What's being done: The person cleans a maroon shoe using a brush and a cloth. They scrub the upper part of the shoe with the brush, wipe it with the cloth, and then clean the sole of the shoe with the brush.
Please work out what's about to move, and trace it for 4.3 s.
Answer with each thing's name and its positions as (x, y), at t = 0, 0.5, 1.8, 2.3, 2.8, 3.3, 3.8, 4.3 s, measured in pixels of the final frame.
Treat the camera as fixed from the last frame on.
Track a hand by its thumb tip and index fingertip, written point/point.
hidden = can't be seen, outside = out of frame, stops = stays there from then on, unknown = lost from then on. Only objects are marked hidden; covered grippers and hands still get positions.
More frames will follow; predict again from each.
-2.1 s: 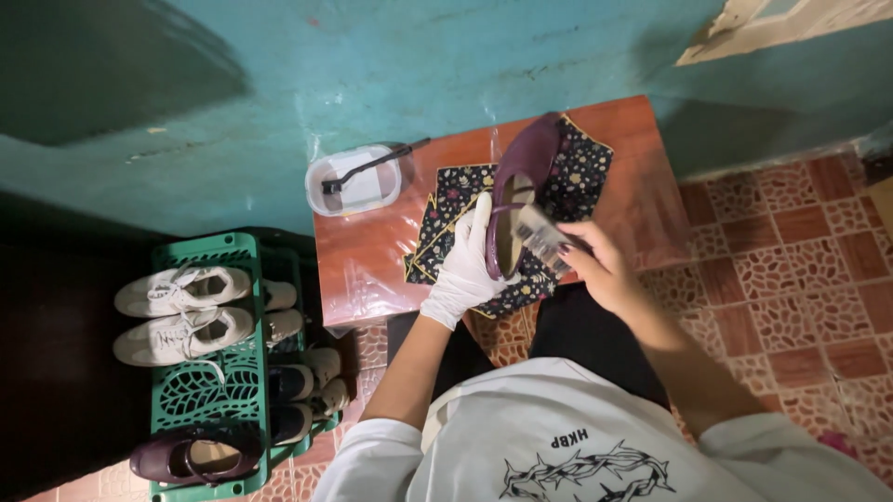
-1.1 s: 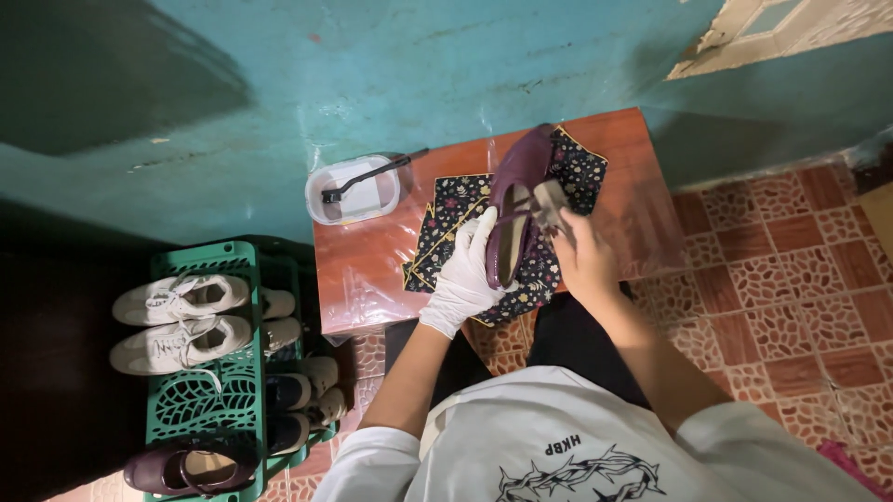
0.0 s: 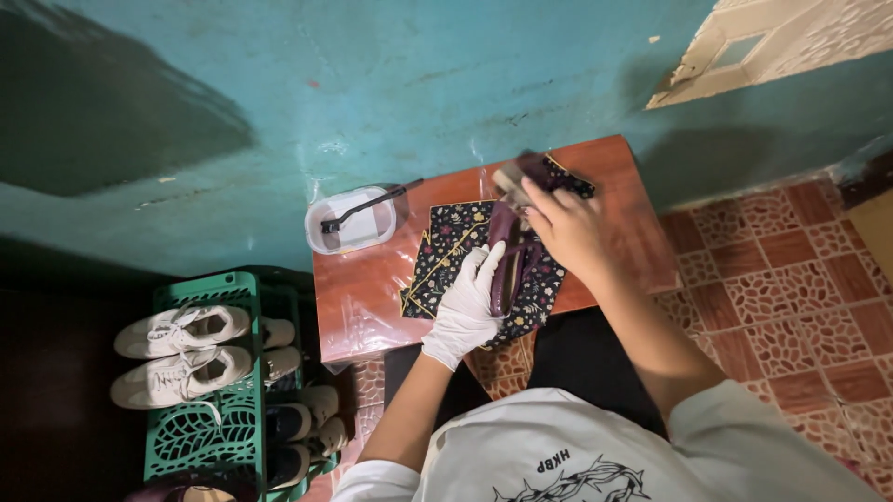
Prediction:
maroon strap shoe: (512, 234) (512, 237) (496, 228) stops
wooden shoe brush: (516, 188) (528, 188) (537, 259) (501, 285) (498, 277) (497, 272) (498, 267) (563, 239)
left hand: (503, 312)/(499, 245) (498, 312)/(499, 244) (495, 301)/(449, 236) stops
right hand: (528, 211)/(520, 182) (532, 219)/(528, 189) (546, 285)/(556, 250) (514, 313)/(515, 279) (508, 311)/(515, 282) (505, 296)/(512, 269) (512, 295)/(520, 274) (557, 265)/(578, 243)

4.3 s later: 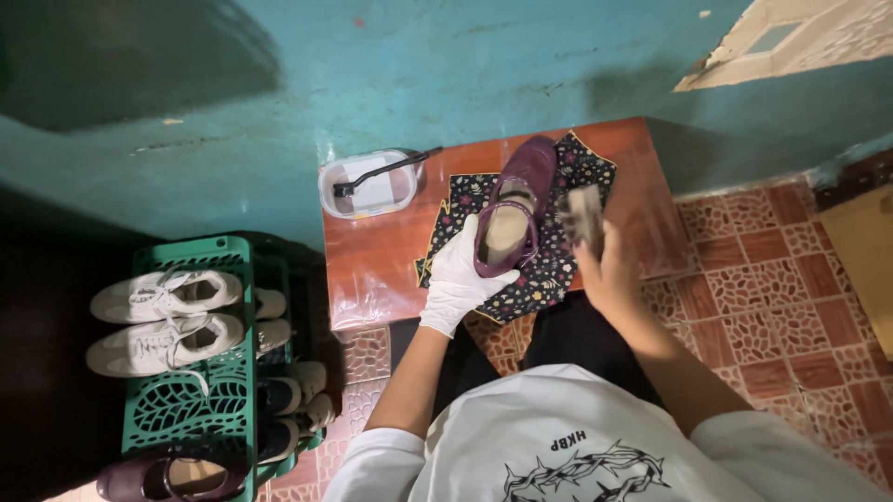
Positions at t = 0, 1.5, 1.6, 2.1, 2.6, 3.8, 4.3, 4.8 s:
wooden shoe brush: (585, 219) (546, 197) (530, 204) (527, 176) (579, 161) (557, 177) (573, 169) (558, 175)
right hand: (577, 244)/(598, 223) (543, 219)/(560, 194) (534, 228)/(544, 198) (536, 202)/(537, 165) (573, 180)/(590, 146) (571, 194)/(588, 166) (568, 190)/(585, 163) (552, 194)/(566, 175)

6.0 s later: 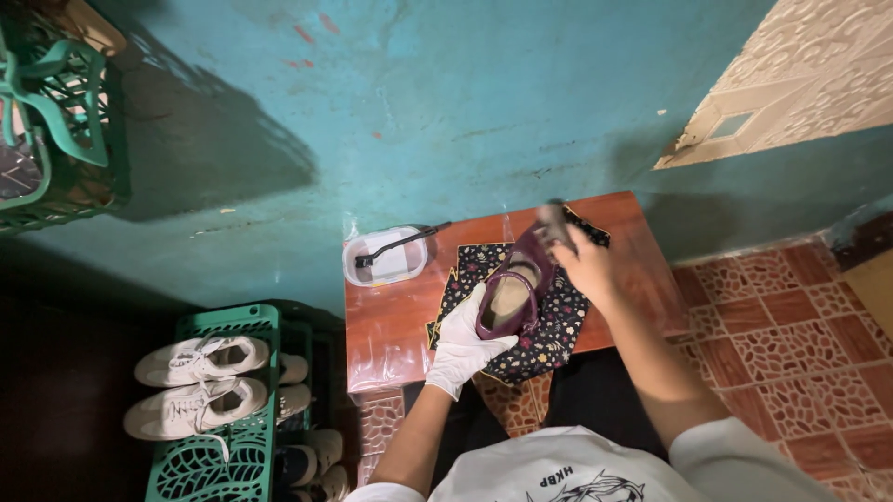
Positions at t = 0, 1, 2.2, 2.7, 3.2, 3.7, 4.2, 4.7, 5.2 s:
maroon strap shoe: (518, 278) (519, 277) (521, 278) (518, 277) (523, 278) (539, 295) (544, 298) (537, 302) (537, 288)
wooden shoe brush: (555, 227) (568, 237) (552, 259) (559, 241) (570, 227) (573, 245) (598, 244) (570, 270) (625, 244)
left hand: (515, 343)/(483, 283) (513, 339)/(480, 282) (514, 341)/(481, 283) (514, 341)/(484, 283) (510, 339)/(486, 283) (489, 342)/(516, 313) (489, 348)/(520, 318) (489, 349)/(518, 319) (496, 340)/(501, 301)
right hand: (546, 245)/(557, 228) (567, 254)/(579, 236) (556, 277)/(562, 261) (556, 263)/(569, 239) (565, 242)/(581, 223) (583, 269)/(588, 239) (600, 269)/(604, 240) (583, 295)/(585, 266) (631, 260)/(641, 238)

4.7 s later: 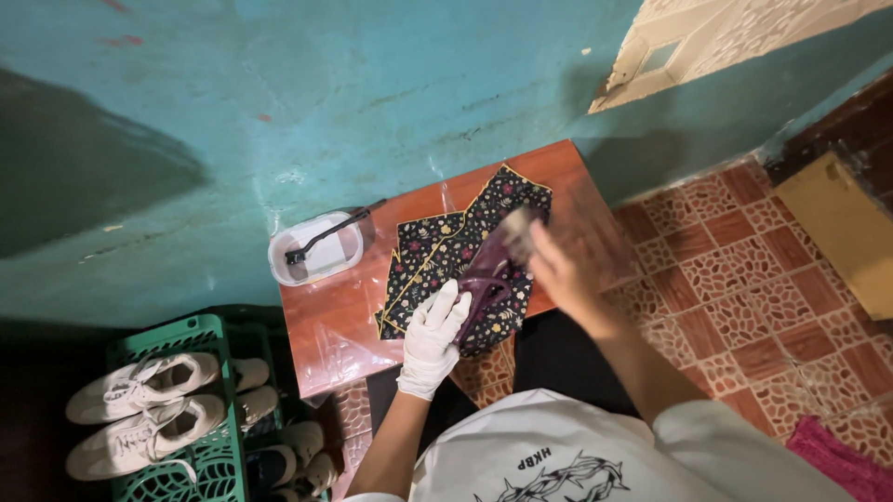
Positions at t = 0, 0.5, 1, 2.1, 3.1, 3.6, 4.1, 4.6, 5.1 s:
maroon strap shoe: (487, 275) (485, 261) (451, 261) (452, 261) (461, 264) (461, 263) (458, 264) (441, 282) (439, 291)
wooden shoe brush: (519, 234) (570, 200) (518, 233) (488, 253) (534, 209) (520, 230) (461, 180) (328, 216) (329, 241)
left hand: (445, 329)/(468, 297) (450, 320)/(449, 280) (415, 284)/(389, 262) (430, 289)/(412, 281) (438, 292)/(418, 279) (441, 292)/(419, 278) (442, 299)/(418, 281) (441, 302)/(410, 279) (445, 306)/(415, 283)
right hand: (534, 258)/(533, 228) (577, 216)/(586, 191) (516, 249)/(522, 234) (517, 271)/(495, 245) (549, 224)/(546, 192) (545, 245)/(526, 217) (481, 213)/(484, 183) (354, 222)/(345, 203) (356, 238)/(344, 228)

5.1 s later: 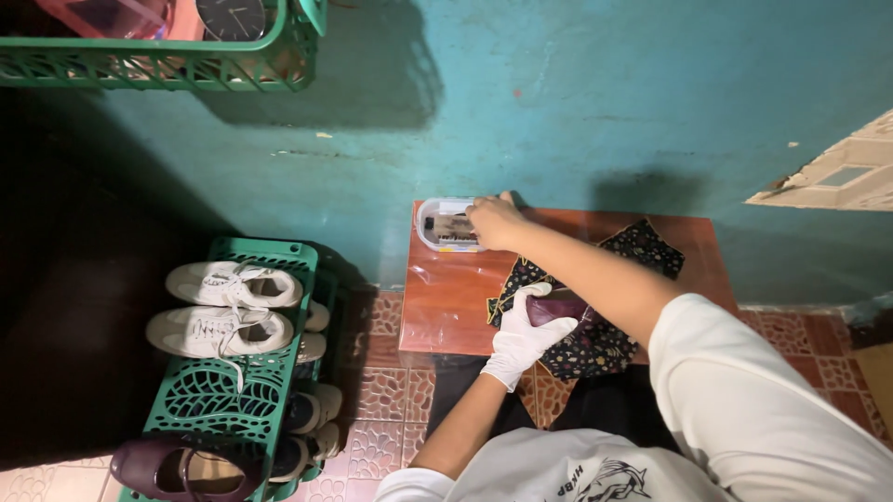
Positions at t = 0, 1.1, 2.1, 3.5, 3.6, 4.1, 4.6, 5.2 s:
maroon strap shoe: (567, 307) (573, 306) (571, 307) (570, 309) (568, 310) (574, 309) (572, 297) (609, 275)
wooden shoe brush: (453, 227) (482, 211) (487, 217) (483, 221) (484, 216) (477, 224) (624, 229) (616, 294)
left hand: (571, 322)/(542, 292) (572, 325)/(542, 293) (571, 324)/(541, 291) (570, 326)/(540, 295) (570, 327)/(541, 295) (571, 325)/(541, 293) (558, 307)/(534, 305) (588, 319)/(569, 295)
right hand: (479, 235)/(470, 222) (499, 228)/(497, 207) (503, 233)/(501, 211) (499, 237)/(497, 215) (495, 234)/(498, 213) (493, 241)/(492, 220) (618, 251)/(629, 228) (620, 308)/(634, 285)

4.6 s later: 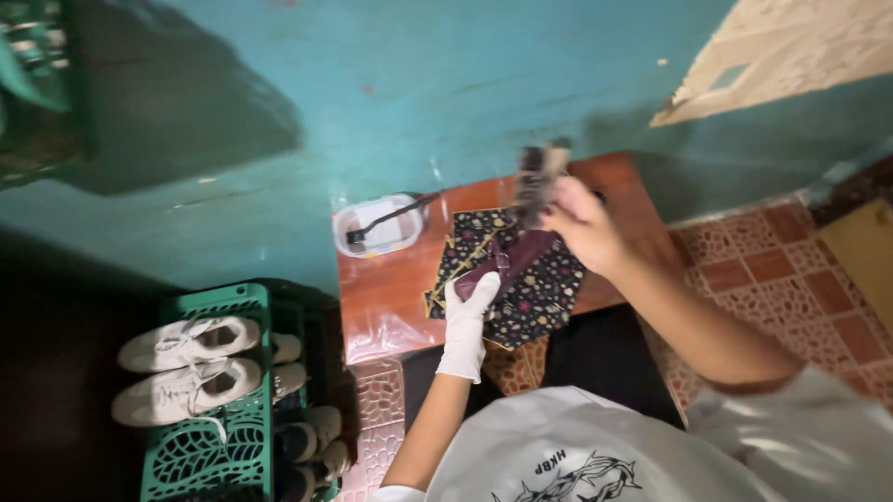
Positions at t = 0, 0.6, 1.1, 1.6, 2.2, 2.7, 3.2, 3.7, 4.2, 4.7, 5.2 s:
maroon strap shoe: (509, 261) (538, 230) (536, 233) (511, 235) (508, 233) (506, 232) (506, 234) (509, 232) stops
wooden shoe brush: (539, 181) (560, 244) (546, 243) (562, 272) (563, 289) (555, 283) (557, 288) (558, 281) (561, 278) stops
left hand: (497, 275)/(478, 278) (527, 278)/(506, 260) (557, 294)/(513, 244) (556, 292)/(499, 235) (554, 293)/(501, 244) (548, 302)/(495, 244) (548, 297)/(496, 245) (553, 292)/(502, 240) (551, 293)/(509, 244) (556, 275)/(522, 242) (548, 290)/(523, 235)
right hand: (538, 205)/(544, 178) (565, 257)/(576, 230) (553, 243)/(554, 222) (575, 288)/(575, 260) (557, 314)/(560, 273) (557, 306)/(558, 270) (561, 316)/(559, 278) (562, 308)/(560, 271) (568, 305)/(567, 272) (564, 302)/(563, 269) (565, 297)/(566, 266)

